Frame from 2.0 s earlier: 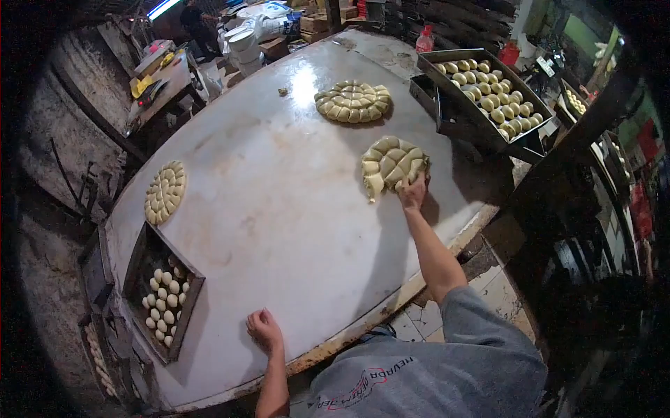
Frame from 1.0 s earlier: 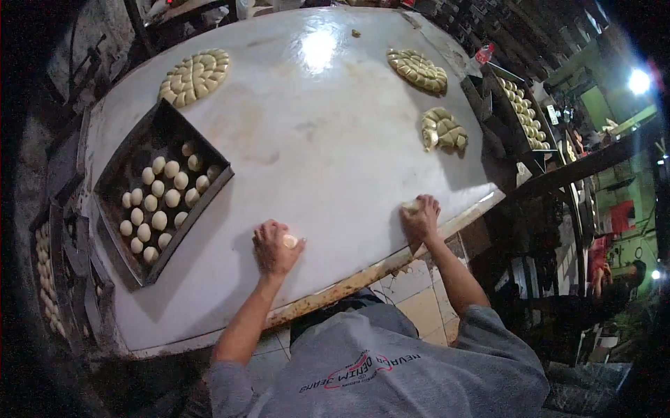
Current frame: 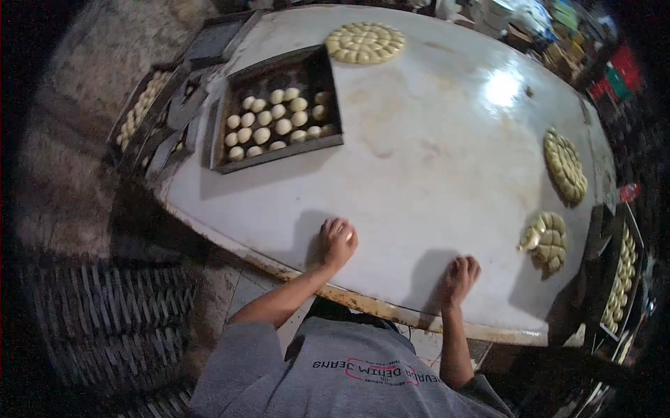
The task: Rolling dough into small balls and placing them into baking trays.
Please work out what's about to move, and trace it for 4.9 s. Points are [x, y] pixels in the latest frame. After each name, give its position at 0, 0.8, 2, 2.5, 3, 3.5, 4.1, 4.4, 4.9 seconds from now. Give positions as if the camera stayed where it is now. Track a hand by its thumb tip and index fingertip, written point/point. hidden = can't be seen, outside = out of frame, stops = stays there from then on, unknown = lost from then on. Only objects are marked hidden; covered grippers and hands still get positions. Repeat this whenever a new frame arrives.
small dough ball: [347, 235] [235, 103] stops
small dough ball: [457, 270] [424, 285] [240, 93] stops
small dough ball: hidden hidden hidden hidden [499, 244] [323, 187] [367, 229] [322, 226] [313, 238]
small dough ball: hidden hidden hidden hidden [526, 256] [441, 255] [454, 228] [475, 277] [474, 280]
left hand: [351, 234]/[348, 233] [241, 108]/[238, 101] [279, 250]/[289, 235] [471, 198]/[467, 194] [510, 241]/[502, 241] [331, 183]/[336, 184] [375, 228]/[371, 228] [333, 223]/[327, 219] [321, 224]/[319, 224]
right hand: [456, 265]/[458, 262] [411, 281]/[421, 274] [449, 216]/[455, 218] [507, 270]/[507, 273] [526, 253]/[523, 254] [433, 258]/[440, 249] [447, 230]/[457, 225] [471, 272]/[477, 267] [472, 272]/[476, 267]

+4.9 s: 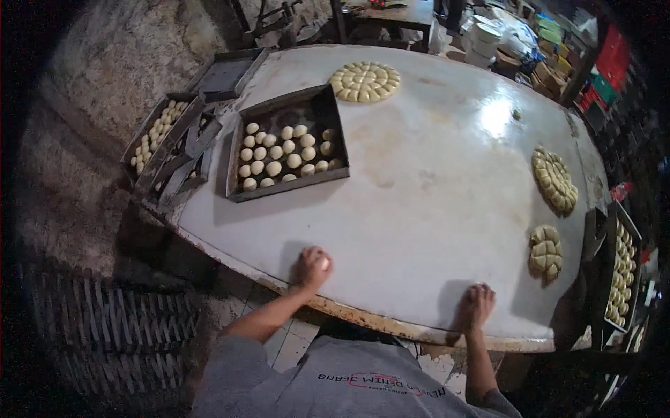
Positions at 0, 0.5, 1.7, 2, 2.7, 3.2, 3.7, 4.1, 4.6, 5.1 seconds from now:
small dough ball: [322, 263] [302, 211] hidden hidden hidden [273, 125] stops
small dough ball: [475, 296] [471, 292] hidden hidden hidden [317, 125] stops
small dough ball: hidden hidden hidden hidden hidden [366, 291] [349, 239] [344, 279] [327, 268] [306, 239]
small dough ball: hidden hidden hidden hidden [517, 293] [407, 291] [488, 284] [469, 296] [482, 276] [481, 282]
left hand: [330, 251]/[327, 251] [299, 210]/[303, 200] [343, 239]/[346, 226] [347, 213]/[343, 207] [405, 256]/[404, 257] [372, 291]/[374, 280] [361, 242]/[354, 231] [348, 271]/[346, 268] [330, 258]/[327, 255] [304, 233]/[310, 226]
right hand: [473, 288]/[476, 283] [466, 292]/[475, 286] [498, 294]/[502, 298] [547, 282]/[545, 290] [520, 296]/[520, 297] [413, 300]/[427, 288] [483, 278]/[496, 276] [469, 287]/[473, 280] [483, 266]/[485, 265] [473, 280]/[482, 276]

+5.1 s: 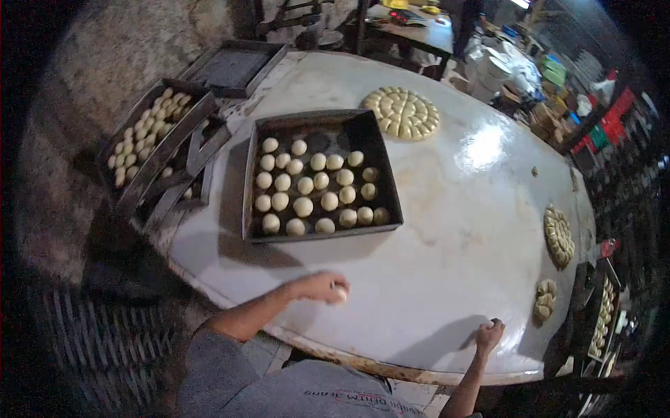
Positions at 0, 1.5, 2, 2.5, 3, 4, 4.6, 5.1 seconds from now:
small dough ball: [339, 293] hidden hidden hidden [316, 145] stops
small dough ball: [490, 326] hidden hidden hidden [333, 140] stops
small dough ball: hidden hidden [526, 280] [440, 324] [390, 282] [332, 278] [304, 189] [282, 146]
small dough ball: hidden hidden hidden [442, 325] [480, 314] [504, 320] [481, 327] [402, 144]
left hand: [341, 289]/[345, 279] [469, 299]/[462, 295] [526, 284]/[524, 276] [441, 337]/[443, 324] [408, 292]/[401, 286] [351, 274]/[348, 274] [311, 209]/[311, 194] [290, 183]/[296, 169]
right hand: [484, 325]/[492, 322] [529, 330]/[529, 333] [536, 320]/[534, 322] [456, 327]/[456, 323] [474, 311]/[484, 308] [497, 315]/[501, 313] [477, 325]/[485, 322] [400, 149]/[411, 139]

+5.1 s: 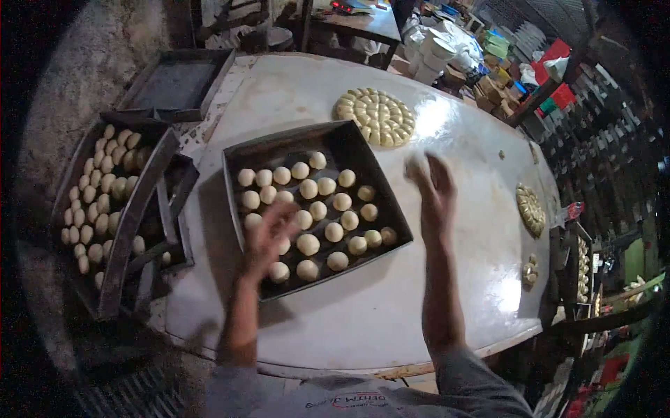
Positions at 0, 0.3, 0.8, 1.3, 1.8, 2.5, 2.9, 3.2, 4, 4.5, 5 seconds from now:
small dough ball: [417, 169] [332, 165] stops
small dough ball: hidden hidden hidden hidden hidden [426, 288] [419, 319] [419, 280] [382, 306] [264, 158] [265, 159]
small dough ball: hidden hidden hidden hidden [498, 320] [499, 293] [484, 315] [496, 278] [491, 313] [453, 279] [284, 157]
left hand: [296, 227]/[295, 207] [392, 334]/[391, 319] [438, 308]/[434, 286] [434, 293]/[433, 281] [456, 295]/[453, 293] [439, 282]/[433, 284] [423, 317]/[421, 314] [425, 276]/[419, 276] [382, 308]/[382, 297] [263, 169]/[250, 153] [337, 350]/[340, 331]
right hand: [417, 176]/[421, 162] [393, 187]/[403, 176] [522, 292]/[521, 293] [522, 259]/[524, 256] [499, 316]/[497, 313] [496, 290]/[503, 287] [485, 314]/[487, 310] [494, 277]/[496, 276] [485, 312]/[490, 308] [453, 285]/[455, 265] [332, 178]/[346, 158]

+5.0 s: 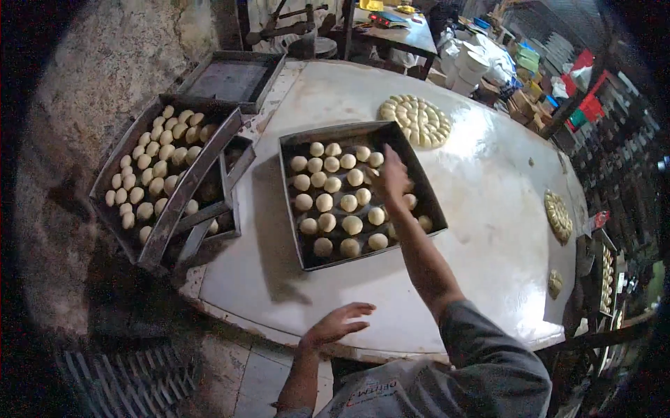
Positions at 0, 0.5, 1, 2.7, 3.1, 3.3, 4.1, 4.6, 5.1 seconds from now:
small dough ball: hidden hidden hidden [420, 310] [422, 318] [403, 283] [383, 149] stops
small dough ball: hidden hidden hidden [512, 317] [502, 314] [525, 290] [481, 312] [401, 155] hidden
left hand: [369, 326]/[373, 309] [445, 287]/[445, 286] [541, 278]/[541, 265] [435, 308]/[432, 307] [427, 312]/[427, 310] [412, 282]/[410, 282] [387, 143]/[371, 128] [385, 308]/[392, 297] [455, 312]/[454, 304]
right hand: [377, 170]/[389, 152] [536, 302]/[538, 303] [554, 288]/[554, 289] [505, 315]/[509, 310] [504, 309]/[507, 306] [524, 291]/[526, 290] [486, 308]/[484, 296] [417, 158]/[430, 146] [529, 324]/[530, 327]

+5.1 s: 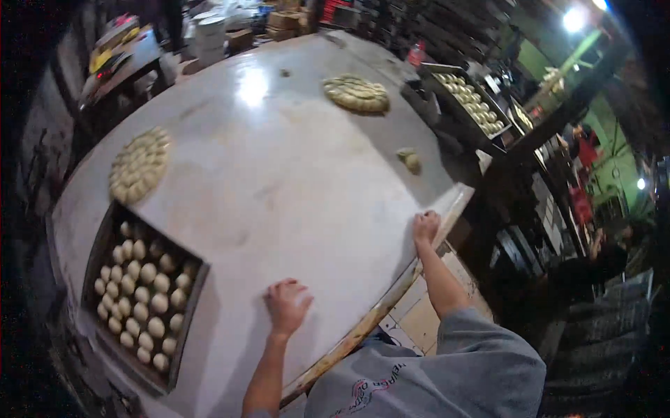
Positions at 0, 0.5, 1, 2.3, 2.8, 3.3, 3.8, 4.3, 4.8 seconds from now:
square metal baking tray: [143, 295] [143, 295] [143, 295] [143, 295] [143, 295] [143, 295] [143, 295] [143, 311] [176, 353]
segmented lump of dough: [408, 160] [382, 165] hidden hidden hidden hidden hidden hidden hidden
small dough ball: hidden hidden [260, 346] [275, 342] [246, 343] [112, 250] [110, 251] hidden hidden
small dough ball: hidden hidden [383, 244] [379, 239] [379, 223] [251, 294] [111, 220] hidden hidden
left hand: [310, 299]/[302, 293] [284, 247]/[286, 246] [253, 341]/[250, 344] [269, 337]/[269, 338] [241, 341]/[235, 334] [109, 246]/[100, 244] [193, 401]/[190, 389] [192, 396]/[193, 391] outside
right hand: [418, 213]/[423, 213] [364, 187]/[365, 185] [384, 251]/[377, 239] [374, 234]/[373, 229] [376, 228]/[378, 219] [252, 287]/[249, 271] [125, 219]/[127, 207] [193, 360]/[190, 338] [211, 398]/[205, 386]

